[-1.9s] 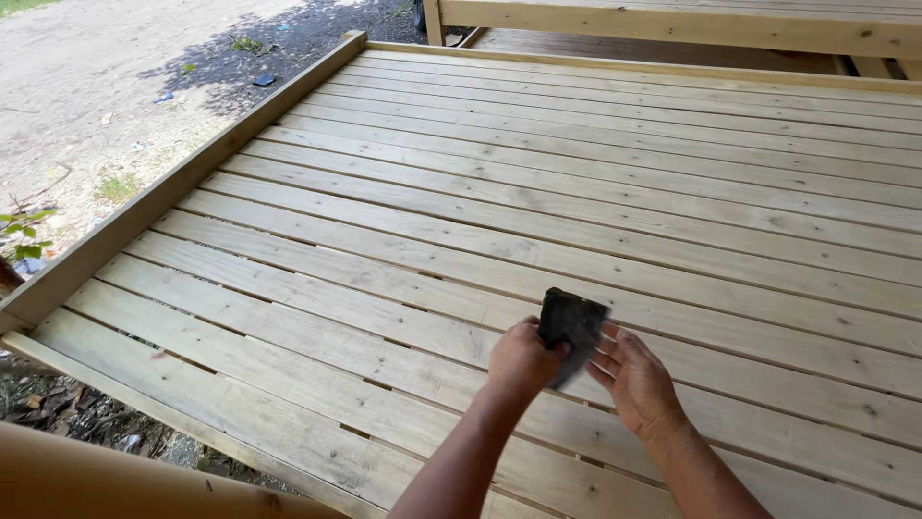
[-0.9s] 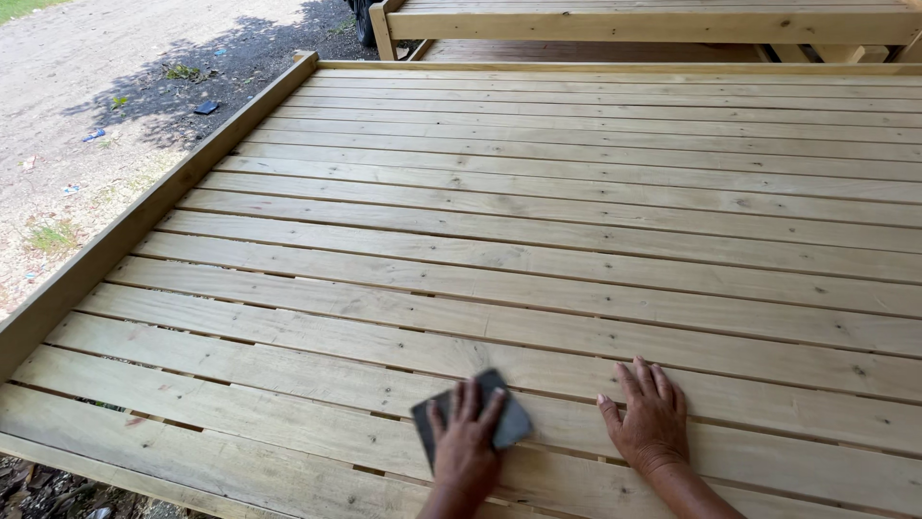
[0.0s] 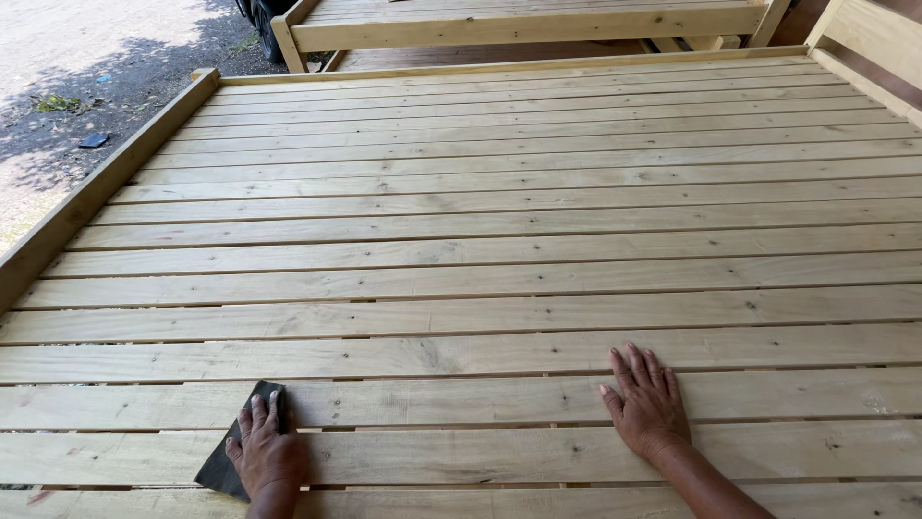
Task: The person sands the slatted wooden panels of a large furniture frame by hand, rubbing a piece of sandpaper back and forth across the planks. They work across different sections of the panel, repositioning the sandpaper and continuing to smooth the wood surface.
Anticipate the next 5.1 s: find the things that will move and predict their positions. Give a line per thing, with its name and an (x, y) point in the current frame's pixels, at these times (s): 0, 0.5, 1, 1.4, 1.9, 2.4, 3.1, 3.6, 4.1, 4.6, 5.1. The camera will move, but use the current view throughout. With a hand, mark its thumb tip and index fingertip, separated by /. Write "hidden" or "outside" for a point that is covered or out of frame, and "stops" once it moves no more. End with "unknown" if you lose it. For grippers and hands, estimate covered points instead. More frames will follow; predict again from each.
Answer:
dark gray sandpaper sheet: (248, 444) (296, 427) (269, 432) (215, 403) (230, 341) (249, 327) (265, 377) (252, 390) (218, 415) (195, 428) (191, 451)
left hand: (302, 392)/(284, 370) (318, 428)/(312, 366) (306, 402)/(283, 381) (247, 392)/(230, 345) (266, 336)/(253, 300) (277, 321)/(269, 288) (288, 380)/(279, 336) (279, 393)/(265, 345) (246, 396)/(230, 365) (229, 401)/(203, 379) (217, 411)/(193, 400)
right hand: (604, 384)/(619, 346) (540, 380)/(545, 337) (455, 354)/(452, 316) (400, 334)/(397, 297) (361, 324)/(357, 283) (360, 324)/(357, 283) (356, 322)/(353, 282) (363, 324)/(363, 286) stops

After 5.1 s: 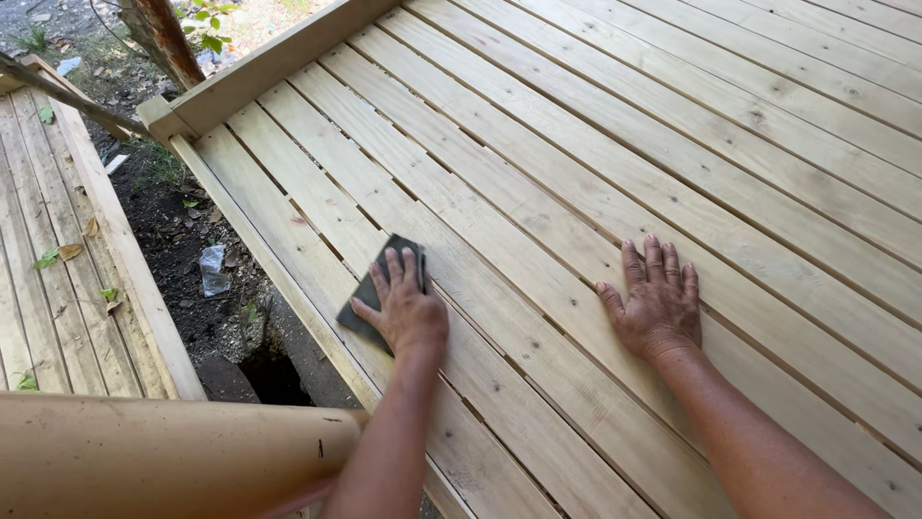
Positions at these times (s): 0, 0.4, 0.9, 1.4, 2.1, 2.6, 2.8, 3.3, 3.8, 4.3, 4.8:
dark gray sandpaper sheet: (383, 293) (377, 298) (389, 302) (382, 271) (372, 246) (406, 247) (452, 308) (422, 291) (396, 253) (390, 275) (372, 293)
left hand: (420, 275)/(408, 245) (410, 282)/(401, 247) (425, 287)/(415, 252) (413, 263)/(414, 224) (403, 227)/(396, 198) (426, 250)/(432, 206) (467, 328)/(487, 274) (448, 293)/(449, 252) (419, 256)/(423, 214) (420, 264)/(411, 232) (402, 284)/(392, 241)
right hand: (601, 283)/(630, 238) (600, 282)/(630, 238) (595, 285)/(626, 238) (510, 284)/(535, 231) (506, 278)/(530, 227) (506, 278)/(531, 226) (507, 277)/(531, 224) (517, 269)/(530, 227) stops

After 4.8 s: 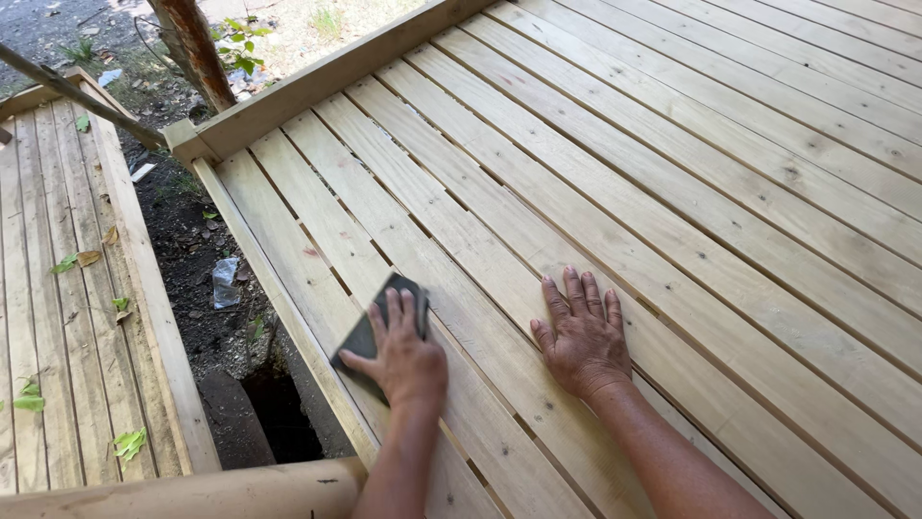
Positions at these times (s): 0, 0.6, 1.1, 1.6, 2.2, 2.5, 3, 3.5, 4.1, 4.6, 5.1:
dark gray sandpaper sheet: (382, 336) (438, 427) (432, 421) (383, 342) (412, 353) (477, 416) (448, 426) outside (497, 489) (507, 501) (500, 501)
left hand: (413, 329)/(405, 282) (464, 443)/(468, 369) (461, 436)/(468, 366) (417, 340)/(419, 296) (432, 361)/(458, 309) (510, 444)/(531, 417) (458, 446)/(467, 441) (421, 394)/(424, 384) (421, 393)/(424, 397) (427, 392)/(421, 388) (426, 391)/(422, 388)
right hand: (535, 319)/(550, 276) (540, 338)/(559, 291) (578, 392)/(593, 340) (579, 390)/(594, 337) (587, 402)/(597, 353) (556, 474)/(533, 393) (480, 501)/(461, 435) outside outside outside outside

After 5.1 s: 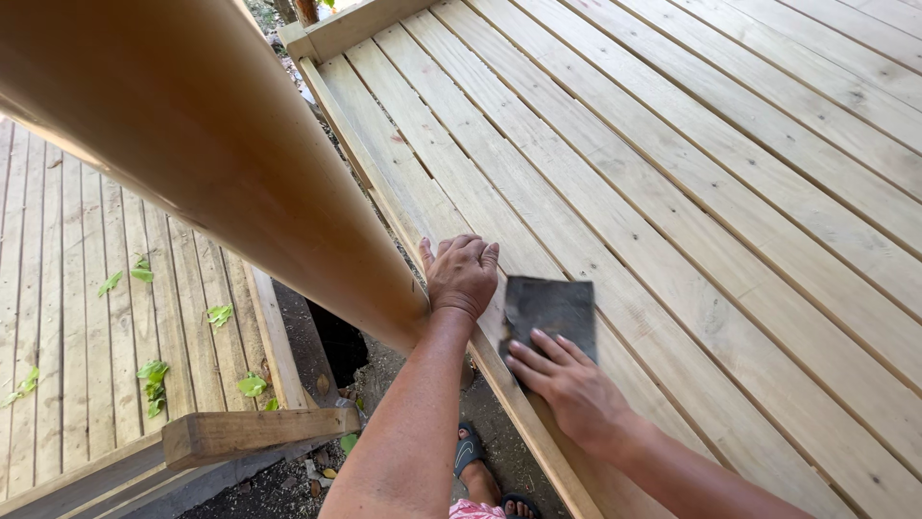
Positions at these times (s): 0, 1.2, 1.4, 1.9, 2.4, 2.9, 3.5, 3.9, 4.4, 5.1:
dark gray sandpaper sheet: (547, 326) (576, 312) (590, 347) (566, 336) (568, 345) (568, 348) (549, 322) (569, 354) (576, 364) (538, 303)
left hand: (493, 244)/(486, 249) (537, 287)/(559, 283) (504, 291)/(529, 272) (501, 256)/(504, 251) (501, 254)/(507, 253) (501, 252)/(508, 249) (486, 243)/(495, 230) (477, 240)/(485, 228) stops
right hand: (549, 384)/(510, 354) (591, 347)/(578, 302) (574, 373)/(546, 335) (536, 371)/(515, 336) (544, 385)/(513, 356) (547, 391)/(515, 361) (523, 365)/(498, 339) (551, 399)/(518, 371) (561, 413)/(526, 385) (509, 331)/(486, 303)

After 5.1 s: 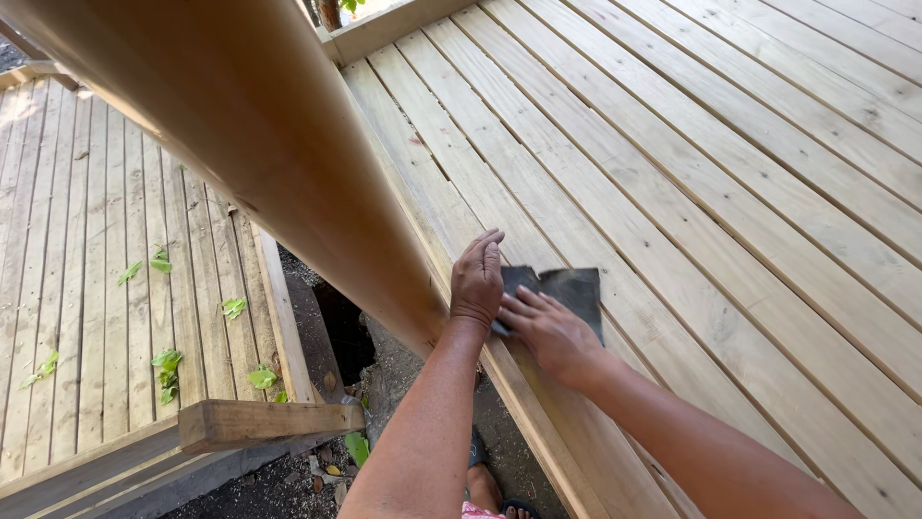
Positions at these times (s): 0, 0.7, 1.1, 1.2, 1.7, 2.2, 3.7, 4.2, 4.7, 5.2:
dark gray sandpaper sheet: (547, 306) (544, 295) (617, 302) (627, 296) (628, 269) (663, 312) (748, 253) (784, 250) (751, 252) (751, 254)
left hand: (491, 238)/(501, 228) (488, 243)/(498, 235) (573, 235)/(582, 225) (593, 246)/(579, 220) (595, 272)/(600, 263) (669, 334)/(703, 296) (768, 280)/(820, 251) (810, 279)/(852, 247) (759, 276)/(803, 250) (768, 279)/(809, 254)
right hand: (519, 331)/(497, 304) (511, 327)/(496, 296) (626, 291)/(603, 285) (679, 273)/(643, 266) (757, 340)/(792, 308) (748, 338)/(767, 312) (846, 398)/outside (840, 378)/outside stops

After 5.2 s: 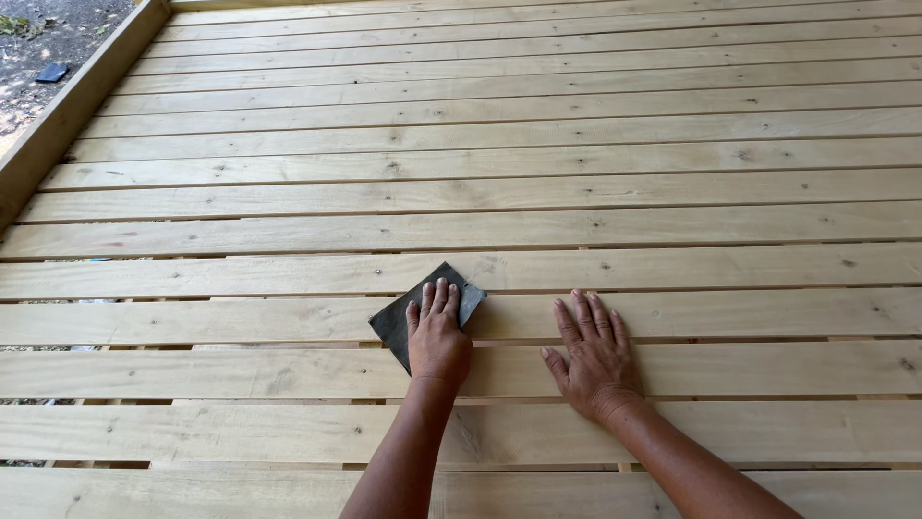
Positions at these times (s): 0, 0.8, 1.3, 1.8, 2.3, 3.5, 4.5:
dark gray sandpaper sheet: (426, 316) (437, 287) (441, 280) (462, 276) (483, 290) (446, 264) (263, 255)
left hand: (452, 322)/(453, 280) (463, 290)/(461, 256) (466, 285)/(465, 251) (486, 282)/(486, 248) (513, 300)/(512, 263) (474, 266)/(471, 226) (304, 238)/(299, 218)
right hand: (545, 350)/(561, 300) (543, 348)/(560, 296) (543, 349)/(561, 298) (543, 351)/(560, 301) (542, 349)/(559, 298) (538, 336)/(556, 285) (534, 277)/(558, 239)

